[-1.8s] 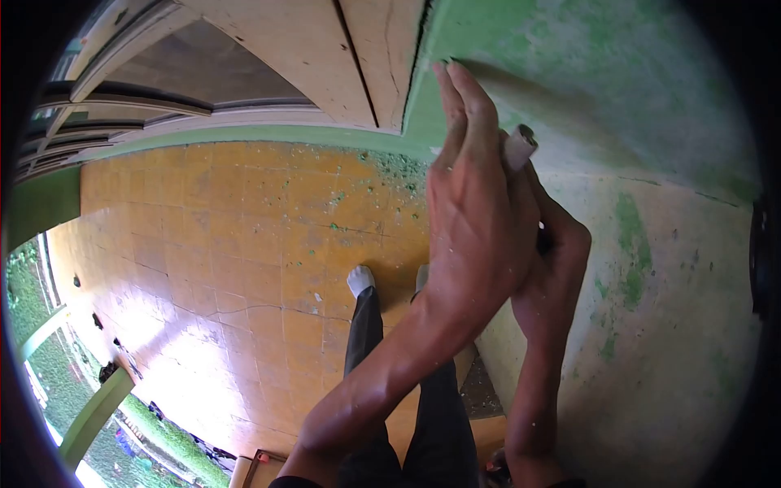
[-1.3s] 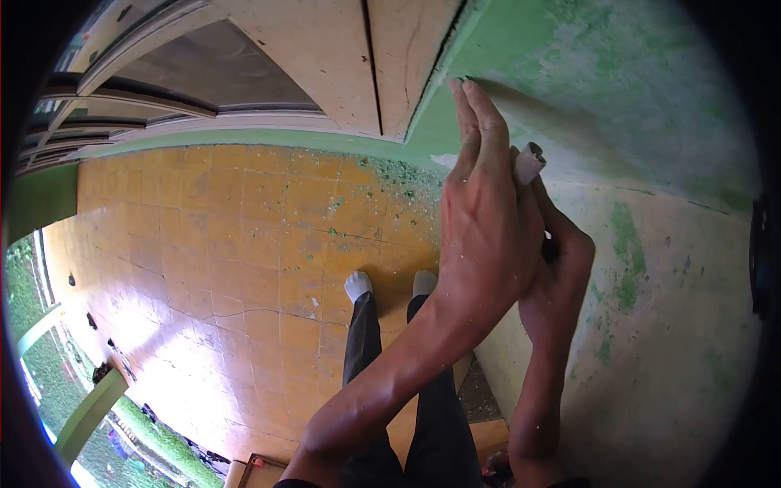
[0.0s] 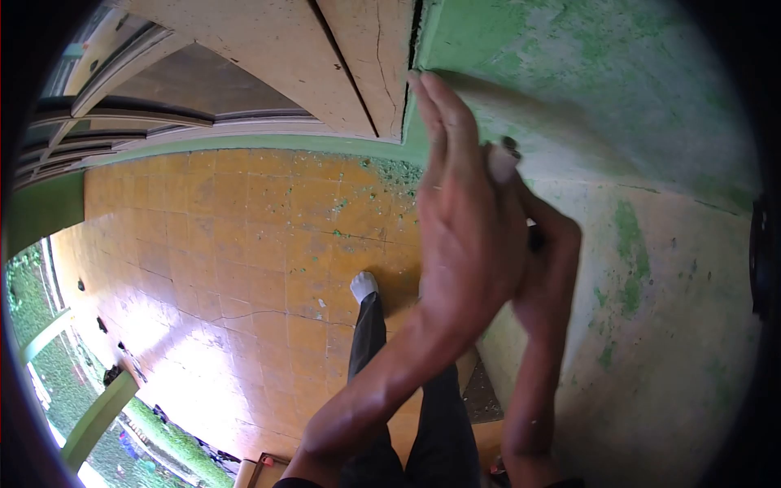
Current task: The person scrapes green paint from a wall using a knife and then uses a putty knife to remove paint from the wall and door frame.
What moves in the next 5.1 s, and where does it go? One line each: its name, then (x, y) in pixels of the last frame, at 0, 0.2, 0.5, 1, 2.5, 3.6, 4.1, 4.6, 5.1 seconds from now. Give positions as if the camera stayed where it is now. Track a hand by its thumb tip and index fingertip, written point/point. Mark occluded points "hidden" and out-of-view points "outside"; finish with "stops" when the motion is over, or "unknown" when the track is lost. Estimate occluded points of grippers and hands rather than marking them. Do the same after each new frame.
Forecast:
metal putty knife with dark handle: (536, 238) (536, 250) (459, 264) (378, 368) (502, 154) (460, 136) (464, 133) (469, 136) (481, 142)
rolled-up grey sandpaper: (503, 161) (515, 170) (437, 217) (342, 345) (465, 133) (428, 119) (431, 114) (437, 110) (446, 118)
left hand: (494, 162)/(429, 81) (494, 162)/(434, 71) (436, 203)/(397, 149) (354, 350)/(359, 337) (501, 104)/(516, 143) (468, 96)/(466, 139) (474, 92)/(467, 138) (482, 91)/(476, 135) (494, 97)/(489, 148)
right hand: (496, 216)/(501, 169) (496, 215)/(502, 169) (443, 254)/(442, 220) (387, 398)/(394, 360) (495, 207)/(495, 173) (435, 194)/(450, 155) (439, 187)/(451, 150) (439, 186)/(451, 146) (452, 197)/(455, 161)

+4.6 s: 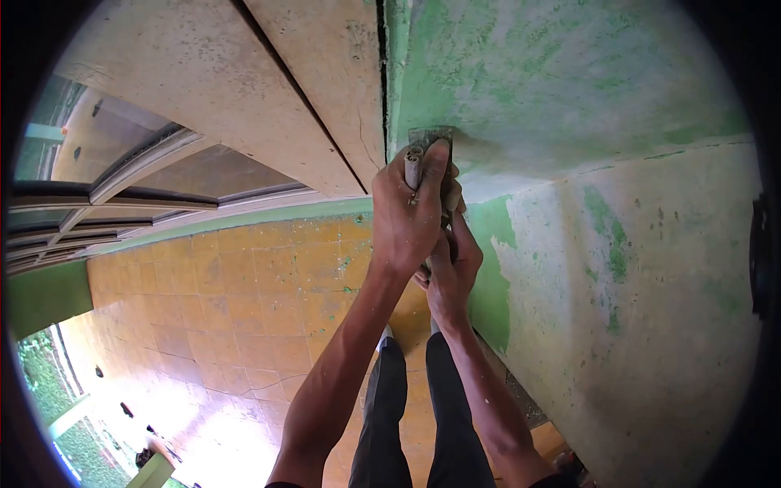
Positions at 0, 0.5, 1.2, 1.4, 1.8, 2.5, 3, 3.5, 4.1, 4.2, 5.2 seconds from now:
metal putty knife with dark handle: (442, 181) (452, 183) (447, 180) (471, 144) (458, 167) (425, 186) (427, 181) (413, 183) (422, 170) (423, 168) (427, 158)
rolled-up grey sandpaper: (414, 168) (422, 174) (421, 180) (447, 155) (437, 176) (403, 183) (404, 179) (395, 186) (405, 184) (405, 185) (409, 179)
left hand: (443, 146)/(447, 179) (451, 148)/(458, 186) (451, 149)/(459, 184) (477, 123)/(480, 167) (462, 153)/(467, 189) (421, 158)/(431, 190) (428, 146)/(434, 177) (414, 158)/(422, 192) (429, 148)/(438, 184) (432, 150)/(439, 187) (437, 133)/(447, 174)
right hand: (430, 225)/(431, 191) (441, 230)/(437, 202) (443, 227)/(441, 195) (455, 222)/(457, 188) (451, 225)/(453, 195) (427, 224)/(426, 190) (426, 223)/(422, 193) (416, 229)/(420, 196) (427, 224)/(429, 192) (427, 228)/(430, 194) (438, 228)/(431, 193)

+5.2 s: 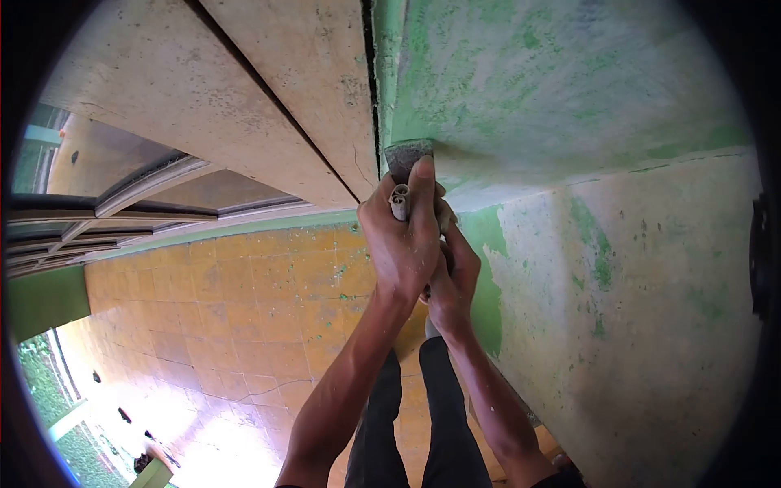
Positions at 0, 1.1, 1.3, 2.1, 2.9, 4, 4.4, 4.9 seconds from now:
metal putty knife with dark handle: (417, 181) (422, 185) (432, 174) (429, 177) (415, 354) (504, 265) (507, 250) (512, 261)
rolled-up grey sandpaper: (400, 203) (401, 202) (405, 183) (405, 195) (371, 346) (470, 227) (471, 216) (476, 225)
left hand: (426, 160)/(436, 196) (428, 169)/(437, 204) (433, 159)/(441, 197) (437, 156)/(446, 200) (380, 343)/(381, 346) (476, 214)/(418, 168) (472, 205)/(409, 170) (474, 210)/(410, 169)
right hand: (428, 245)/(421, 211) (429, 251)/(425, 220) (436, 242)/(436, 207) (441, 251)/(439, 213) (430, 368)/(428, 356) (488, 269)/(476, 224) (489, 249)/(473, 209) (482, 255)/(473, 219)

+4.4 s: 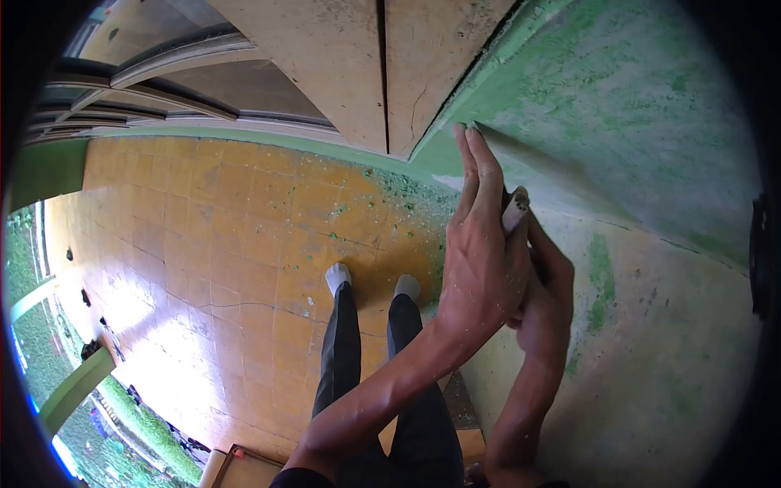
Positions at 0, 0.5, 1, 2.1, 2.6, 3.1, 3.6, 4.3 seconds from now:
metal putty knife with dark handle: (535, 259) (535, 271) (525, 269) (516, 259) (522, 266) (518, 269) (551, 276) (542, 272)
rolled-up grey sandpaper: (515, 210) (517, 221) (507, 217) (492, 204) (504, 217) (496, 213) (535, 224) (525, 221)
left hand: (520, 199)/(471, 135) (520, 205)/(473, 135) (507, 197)/(458, 130) (492, 193)/(448, 129) (504, 203)/(459, 132) (502, 201)/(450, 133) (544, 212)/(486, 140) (525, 209)/(478, 139)
right hand: (516, 249)/(513, 202) (507, 252)/(509, 212) (497, 249)/(505, 207) (490, 239)/(492, 196) (496, 251)/(502, 209) (486, 247)/(491, 207) (521, 251)/(522, 206) (510, 254)/(509, 218)

